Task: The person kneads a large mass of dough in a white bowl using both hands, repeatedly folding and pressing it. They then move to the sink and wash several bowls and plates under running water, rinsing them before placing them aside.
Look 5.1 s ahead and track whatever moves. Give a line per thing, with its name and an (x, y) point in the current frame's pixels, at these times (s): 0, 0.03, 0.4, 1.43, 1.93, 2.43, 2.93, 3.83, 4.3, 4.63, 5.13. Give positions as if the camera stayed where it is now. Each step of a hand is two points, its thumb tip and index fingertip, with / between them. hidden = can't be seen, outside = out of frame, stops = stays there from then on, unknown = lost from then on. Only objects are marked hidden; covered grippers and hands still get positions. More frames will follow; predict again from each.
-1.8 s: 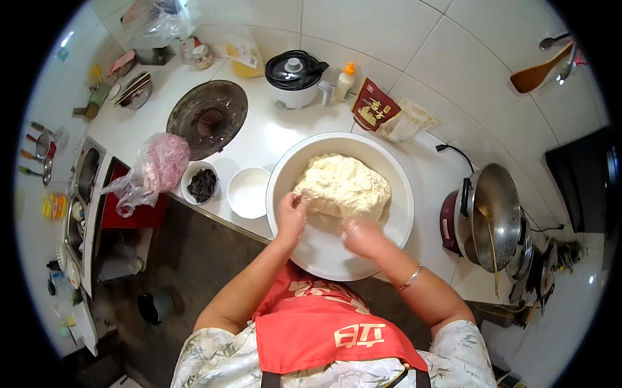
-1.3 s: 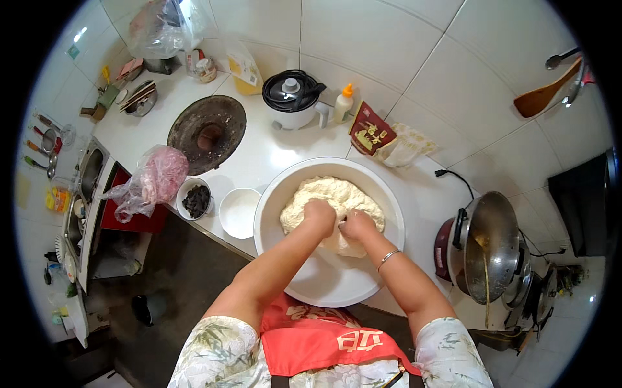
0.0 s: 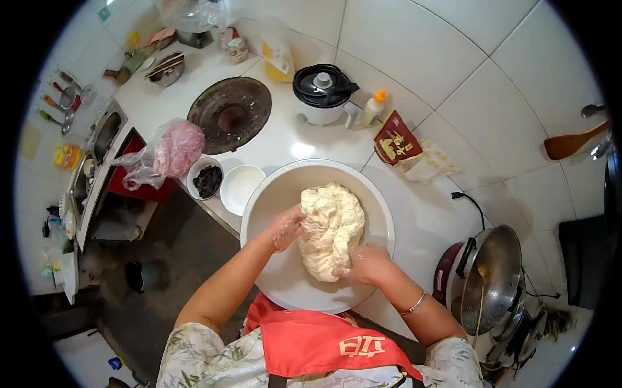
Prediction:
large mass of dough: (331, 231) (333, 231) (328, 232) (343, 272) (345, 265) (348, 257) (342, 252) (349, 248) (343, 256) (344, 255) (324, 246)
left hand: (314, 214)/(315, 207) (311, 216)/(314, 209) (300, 190)/(310, 196) (329, 264)/(330, 256) (347, 272)/(350, 244) (351, 227)/(352, 215) (323, 267)/(322, 249) (316, 286)/(336, 268) (381, 232)/(378, 230) (382, 237)/(376, 239) (306, 256)/(319, 244)
right hand: (339, 272)/(354, 245) (342, 270)/(360, 244) (351, 193)/(353, 196) (373, 250)/(387, 235) (347, 279)/(355, 240) (363, 244)/(367, 211) (340, 239)/(343, 242) (340, 289)/(341, 272) (378, 270)/(366, 265) (388, 258)/(374, 249) (321, 270)/(334, 266)

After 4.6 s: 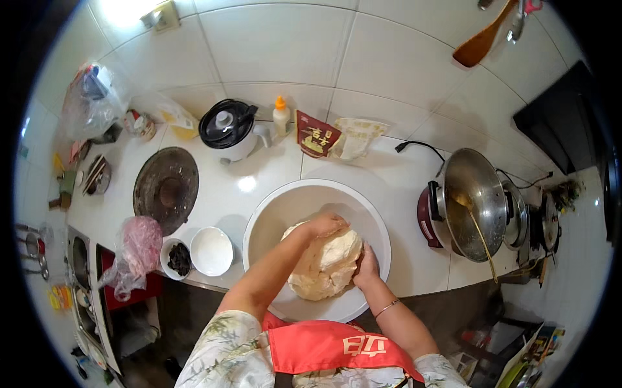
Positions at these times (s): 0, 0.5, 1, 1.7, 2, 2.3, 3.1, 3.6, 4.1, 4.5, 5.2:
large mass of dough: (325, 260) (301, 264) (307, 264) (307, 281) (317, 269) (314, 269) (314, 269) (314, 269) (314, 269) (314, 269) (318, 262)
left hand: (348, 227)/(344, 231) (291, 281)/(296, 265) (285, 259)/(277, 237) (318, 288)/(308, 276) (311, 268)/(302, 257) (264, 283)/(268, 267) (220, 259)/(211, 251) (228, 246)/(228, 247) (198, 234)/(200, 244) (276, 254)/(277, 250) (321, 273)/(320, 267)
right hand: (364, 241)/(347, 240) (311, 284)/(321, 274) (338, 249)/(345, 238) (315, 278)/(314, 256) (313, 251)/(312, 228) (348, 225)/(340, 215) (327, 265)/(315, 256) (333, 268)/(324, 263) (345, 252)/(338, 251) (340, 236)/(332, 238) (351, 233)/(347, 236)

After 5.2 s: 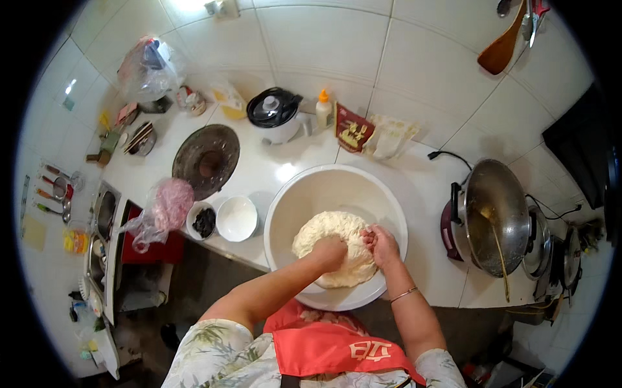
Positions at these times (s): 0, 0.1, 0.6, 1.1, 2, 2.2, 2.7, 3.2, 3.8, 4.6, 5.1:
large mass of dough: (336, 247) (335, 246) (335, 246) (340, 243) (341, 239) stops
left hand: (337, 260)/(337, 253) (335, 256)/(336, 251) (321, 266)/(326, 252) (312, 253)/(306, 217) (312, 252)/(310, 229) (318, 272)/(321, 245) (327, 263)/(332, 253) (323, 278)/(334, 264) (309, 239)/(312, 214) (206, 208)/(214, 202) (210, 204)/(216, 200)
right hand: (373, 225)/(369, 228) (374, 222)/(370, 225) (352, 247)/(356, 237) (328, 241)/(336, 234) (337, 255)/(341, 251) (362, 265)/(368, 259) (358, 279)/(361, 272) (351, 282)/(350, 278) (339, 241)/(348, 216) (245, 225)/(248, 221) (241, 223)/(241, 221)

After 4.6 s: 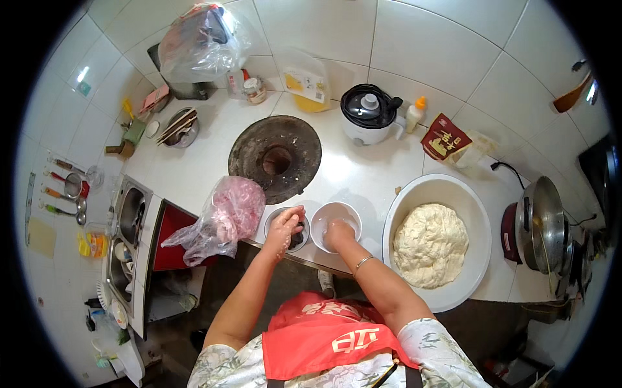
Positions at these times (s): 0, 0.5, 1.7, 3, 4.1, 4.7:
left hand: (296, 215)/(302, 208) (300, 210)/(304, 205) (422, 257)/(420, 235) (340, 203)/(337, 215) (426, 261)/(430, 233) (402, 270)/(407, 248)
right hand: (329, 231)/(330, 226) (330, 230)/(328, 227) (432, 239)/(438, 216) (452, 241)/(447, 237) (437, 256)/(437, 232) (426, 274)/(427, 271)

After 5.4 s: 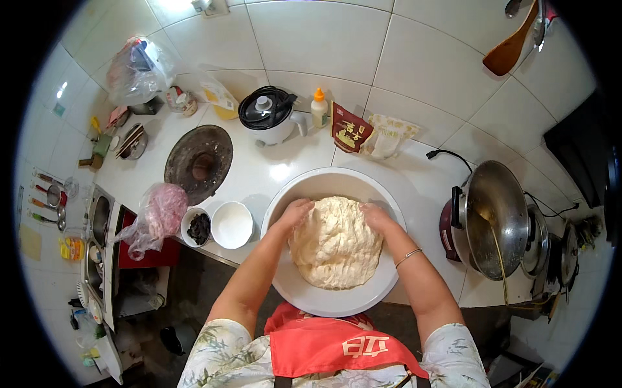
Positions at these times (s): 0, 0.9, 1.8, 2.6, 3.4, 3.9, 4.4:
large mass of dough: (335, 242) (338, 257) (337, 249) (339, 249) (336, 249) (335, 267) (338, 265)
left hand: (314, 204)/(313, 201) (325, 225)/(320, 216) (314, 257)/(315, 222) (317, 224)/(311, 226) (325, 208)/(319, 209) (327, 294)/(327, 281) (314, 255)/(319, 246)
right hand: (360, 204)/(363, 208) (333, 222)/(342, 213) (347, 235)/(346, 222) (338, 255)/(344, 255) (348, 209)/(351, 211) (343, 290)/(346, 278) (340, 229)/(341, 228)

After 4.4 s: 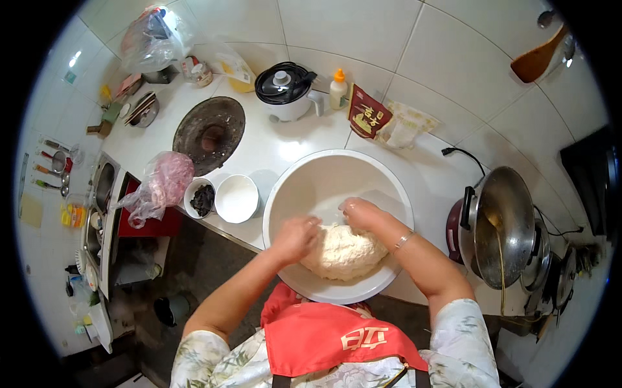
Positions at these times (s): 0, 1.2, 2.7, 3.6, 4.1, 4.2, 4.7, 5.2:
large mass of dough: (340, 251) (335, 249) (337, 237) (337, 238) (342, 232) (341, 234) stops
left hand: (316, 239)/(322, 230) (320, 270)/(322, 261) (311, 204)/(313, 200) (332, 246)/(324, 237) (316, 250)/(315, 231) (324, 255)/(321, 244) (317, 265)/(319, 244) (327, 241)/(324, 237)
right hand: (346, 214)/(347, 214) (317, 222)/(314, 221) (367, 207)/(370, 212) (341, 239)/(362, 225) (374, 240)/(378, 237) (361, 247)/(365, 248) (358, 249)/(358, 253) (355, 227)/(347, 240)

